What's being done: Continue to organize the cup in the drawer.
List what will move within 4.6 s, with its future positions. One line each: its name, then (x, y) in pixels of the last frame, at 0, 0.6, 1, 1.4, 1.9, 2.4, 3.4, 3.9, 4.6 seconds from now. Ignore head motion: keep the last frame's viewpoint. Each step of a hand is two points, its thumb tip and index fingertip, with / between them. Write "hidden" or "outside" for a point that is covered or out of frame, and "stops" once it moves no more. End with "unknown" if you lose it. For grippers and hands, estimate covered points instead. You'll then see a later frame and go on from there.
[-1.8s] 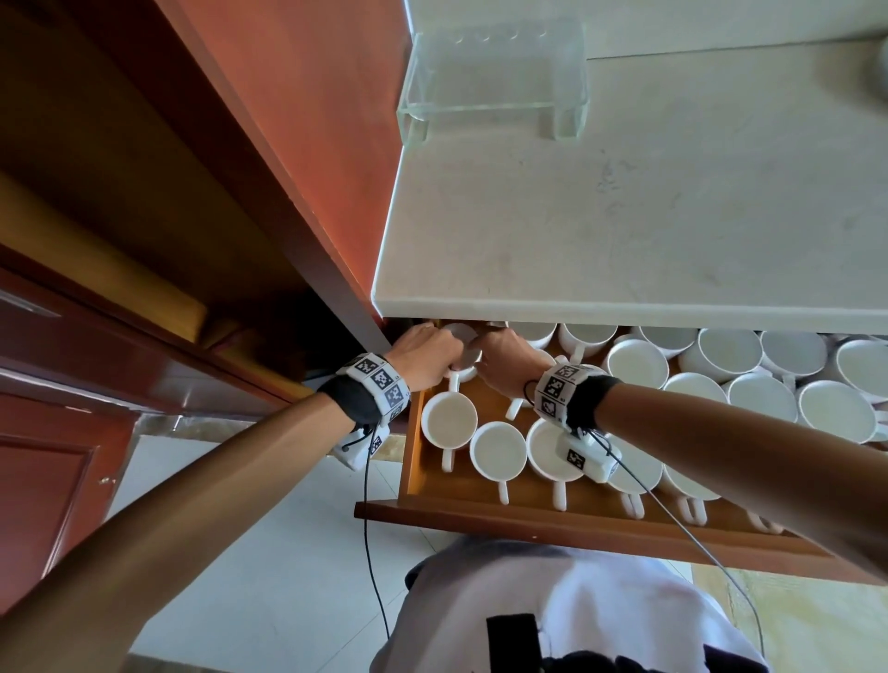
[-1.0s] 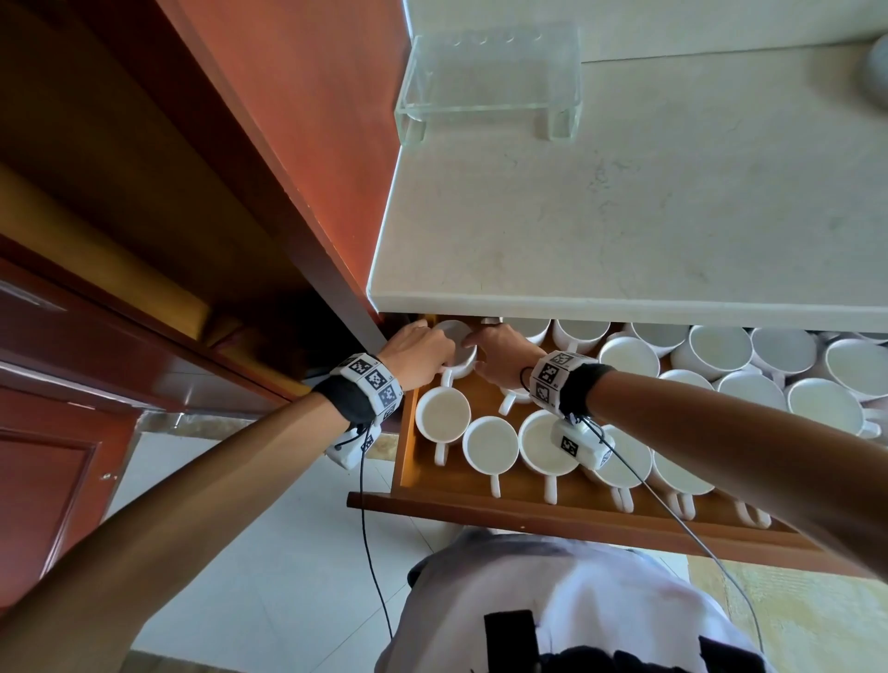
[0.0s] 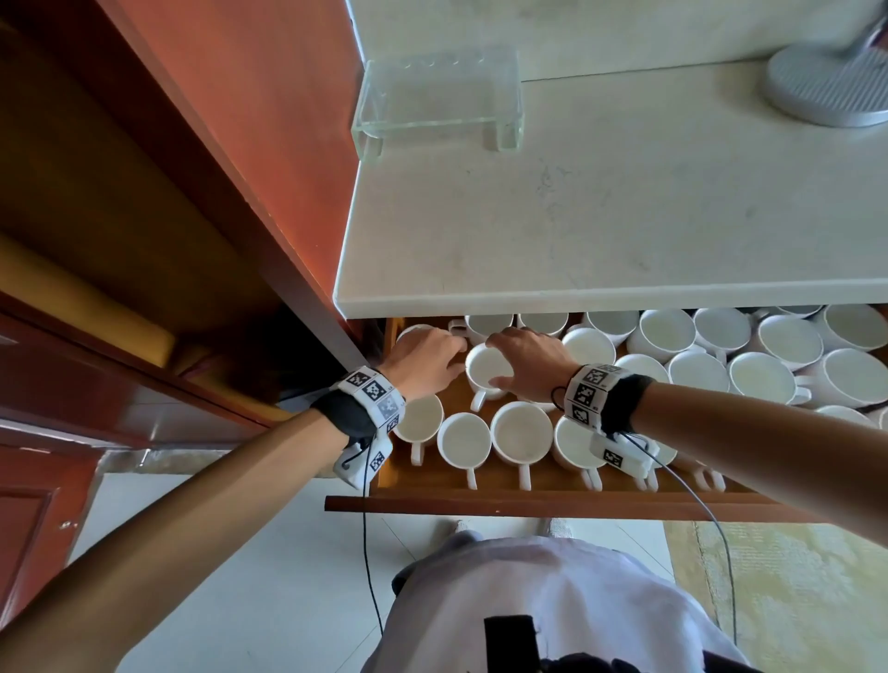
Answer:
white mug: (488, 368) (493, 368) (477, 365) (477, 365) (477, 365) (477, 365) (471, 375) (460, 365) (460, 365)
left hand: (463, 363)/(457, 356) (471, 352)/(468, 353) (464, 352)/(466, 359) (447, 355)/(453, 360) (449, 349)/(446, 350) (444, 349)/(442, 357) (491, 354)/(488, 342) (527, 366)/(515, 382) (517, 370)/(505, 369)
right hand: (490, 381)/(489, 341) (519, 392)/(503, 350) (510, 377)/(496, 345) (507, 358)/(498, 351) (506, 350)/(502, 349) (499, 367)/(491, 358) (542, 357)/(531, 353) (573, 366)/(564, 358) (562, 355)/(554, 357)

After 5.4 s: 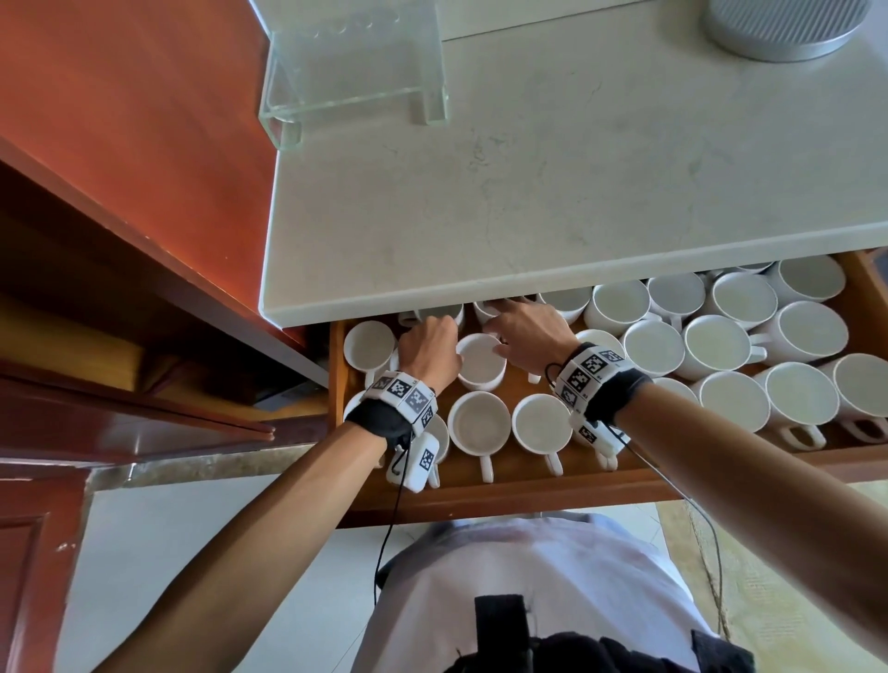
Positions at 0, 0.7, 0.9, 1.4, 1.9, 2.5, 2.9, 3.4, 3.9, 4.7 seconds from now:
white mug: (479, 359) (470, 360) (469, 362) (467, 361) (476, 347) (470, 347) (466, 345) stops
left hand: (456, 350)/(449, 339) (449, 345)/(438, 341) (446, 348)/(436, 346) (451, 350)/(450, 349) (465, 351)/(447, 369) (443, 354)/(439, 366) (437, 339)/(436, 349) (441, 337)/(434, 351) (442, 342)/(437, 349) (525, 329)/(508, 348)
right hand: (498, 349)/(484, 327) (491, 357)/(475, 324) (483, 359)/(460, 327) (491, 338)/(467, 325) (513, 346)/(512, 344) (492, 362)/(496, 351) (502, 360)/(495, 359) (500, 342)/(501, 336) (506, 341)/(503, 337) (575, 326)/(572, 311)

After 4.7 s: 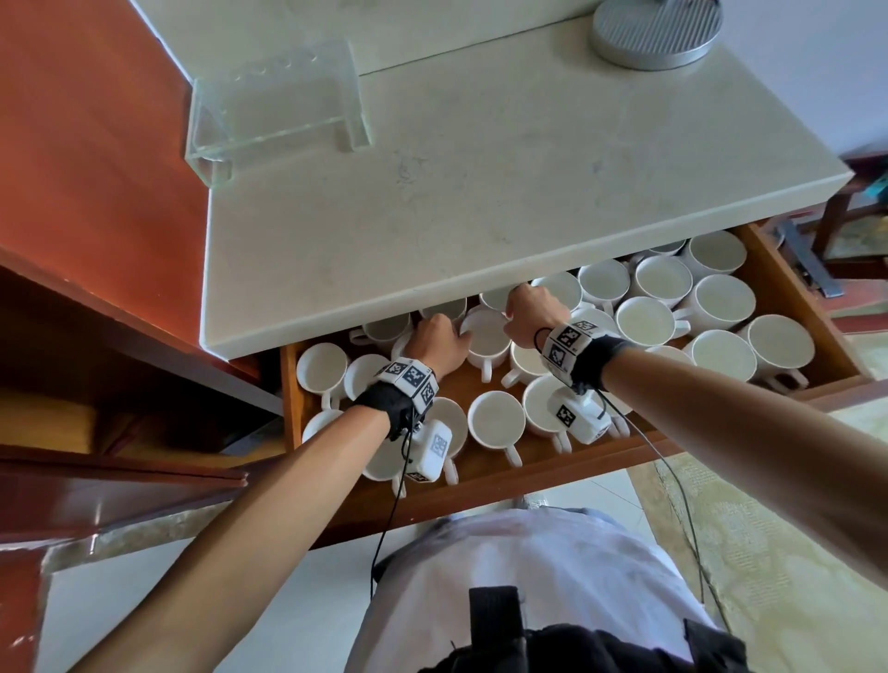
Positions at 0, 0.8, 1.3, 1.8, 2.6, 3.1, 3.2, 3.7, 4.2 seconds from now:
white mug: (484, 333) (479, 344) (472, 350) stops
left hand: (470, 331)/(455, 350) (451, 354)/(452, 357) (445, 345)/(445, 337) (444, 347)/(445, 348) (523, 334)/(511, 339) (508, 323)/(508, 337) (505, 322)/(510, 335) (506, 330)/(499, 338) (505, 327)/(497, 342)
right hand: (516, 322)/(512, 309) (501, 333)/(499, 326) (493, 335)/(487, 332) (495, 336)/(488, 331) (560, 335)/(546, 325) (536, 313)/(515, 319) (532, 316)/(515, 316) (547, 318)/(525, 327) (536, 317)/(523, 324)

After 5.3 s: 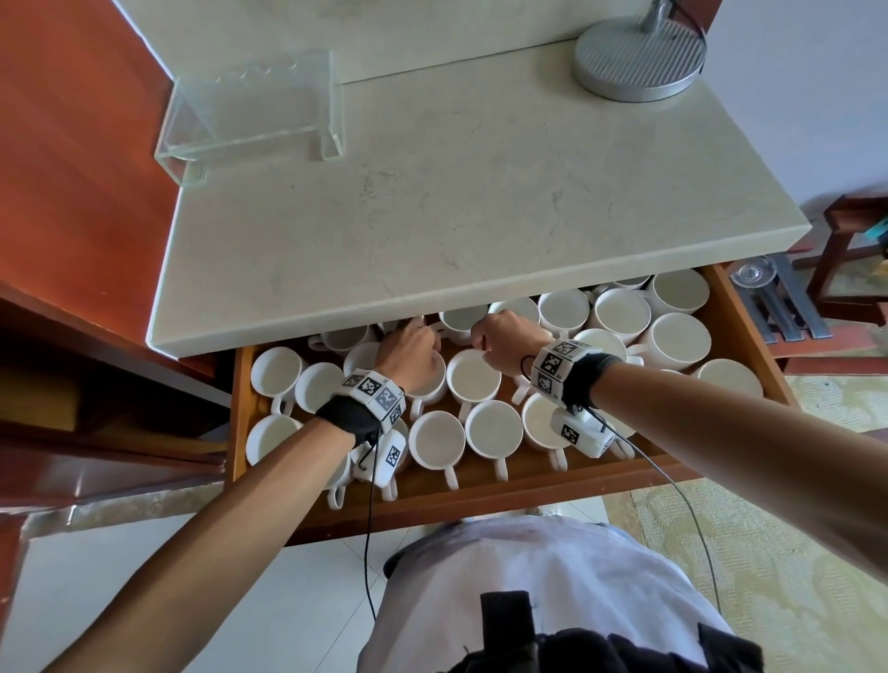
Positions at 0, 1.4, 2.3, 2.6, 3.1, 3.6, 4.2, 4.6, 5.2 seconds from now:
left hand: (427, 354)/(436, 350) (483, 345)/(473, 352) (506, 346)/(512, 340) (503, 347)/(507, 336) (499, 347)/(502, 342) (500, 349)/(504, 350) (547, 336)/(546, 332) (579, 355)/(568, 355) (562, 352)/(565, 362)
right hand: (500, 348)/(479, 352) (537, 338)/(527, 332) (571, 337)/(568, 333) (566, 336)/(551, 334) (552, 341)/(531, 339) (552, 339)/(527, 339) (599, 330)/(586, 323) (627, 353)/(622, 335) (628, 333)/(593, 314)

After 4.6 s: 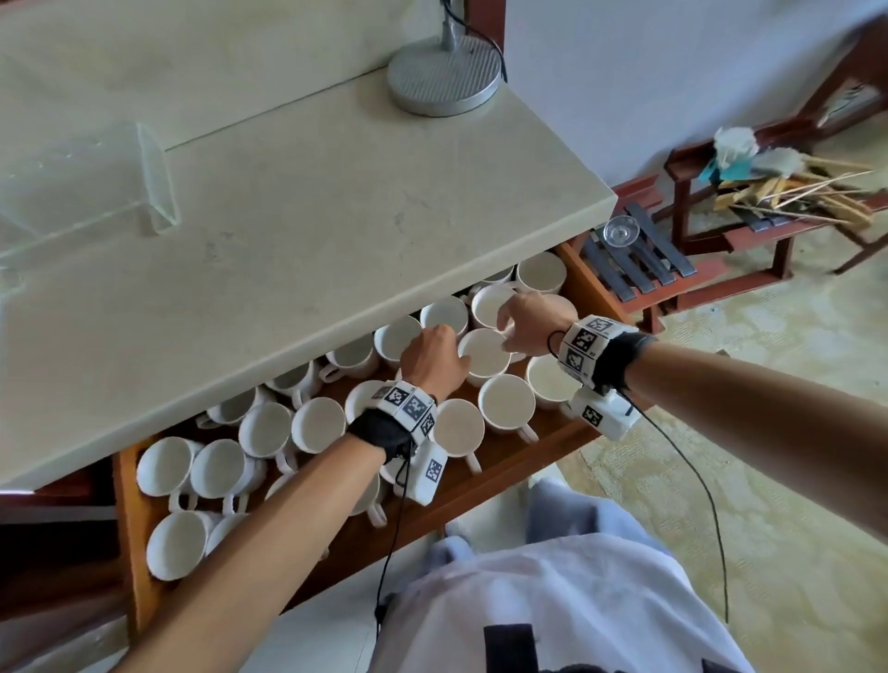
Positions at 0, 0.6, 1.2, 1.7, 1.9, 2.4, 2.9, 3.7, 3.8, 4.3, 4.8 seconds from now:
white mug: (484, 352) (484, 352) (470, 346) (467, 343) (463, 343) (462, 347) (466, 354) (469, 356) (470, 356) (472, 363) (472, 363)
left hand: (464, 359)/(454, 363) (451, 360)/(455, 369) (442, 329)/(440, 343) (436, 338)/(446, 340) (432, 334)/(445, 339) (438, 350)/(450, 335) (437, 351)/(455, 348) (466, 341)/(463, 329) (476, 332)/(471, 322) (500, 327)/(504, 324) (521, 323)/(513, 331)
right hand: (507, 344)/(499, 329) (504, 326)/(470, 316) (495, 335)/(460, 319) (502, 334)/(471, 325) (499, 340)/(471, 324) (493, 341)/(475, 321) (500, 342)/(482, 332) (526, 300)/(517, 292) (529, 300)/(520, 289) (535, 345)/(555, 306) (548, 327)/(548, 305)

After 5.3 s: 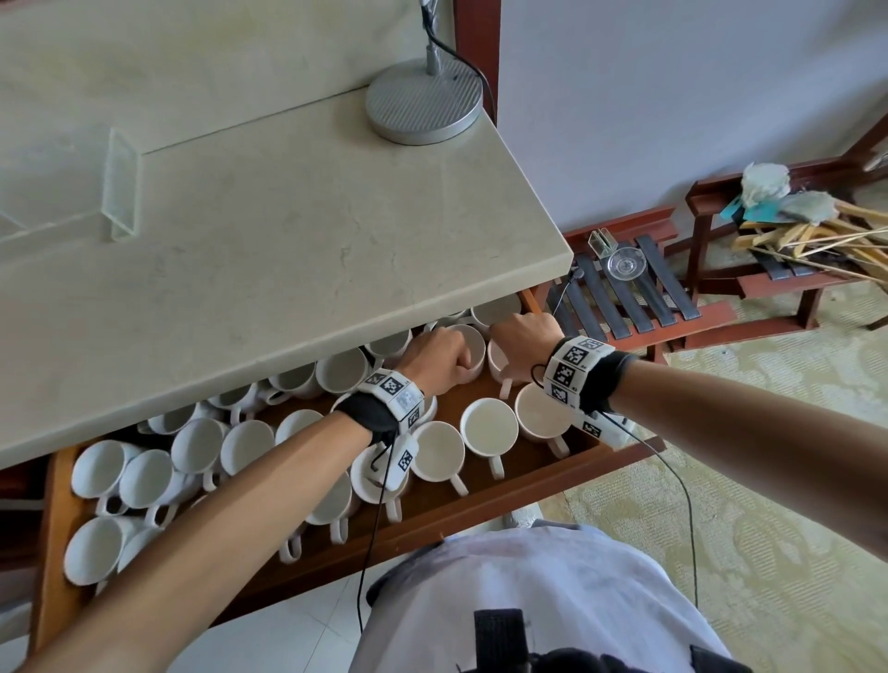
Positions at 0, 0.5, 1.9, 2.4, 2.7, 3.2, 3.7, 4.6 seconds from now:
white mug: (462, 350) (466, 351) (459, 371) stops
left hand: (463, 373)/(446, 378) (441, 368)/(446, 375) (444, 388)/(446, 403) (450, 392)/(456, 395) (458, 363)/(469, 362) (474, 344)/(482, 312) (458, 348)/(489, 323) (446, 357)/(478, 324)
right hand: (505, 369)/(504, 344) (513, 348)/(504, 334) (502, 368)/(501, 338) (505, 377)/(503, 352) (493, 363)/(500, 330) (480, 334)/(489, 338) (500, 342)/(500, 340) (514, 339)/(502, 331)

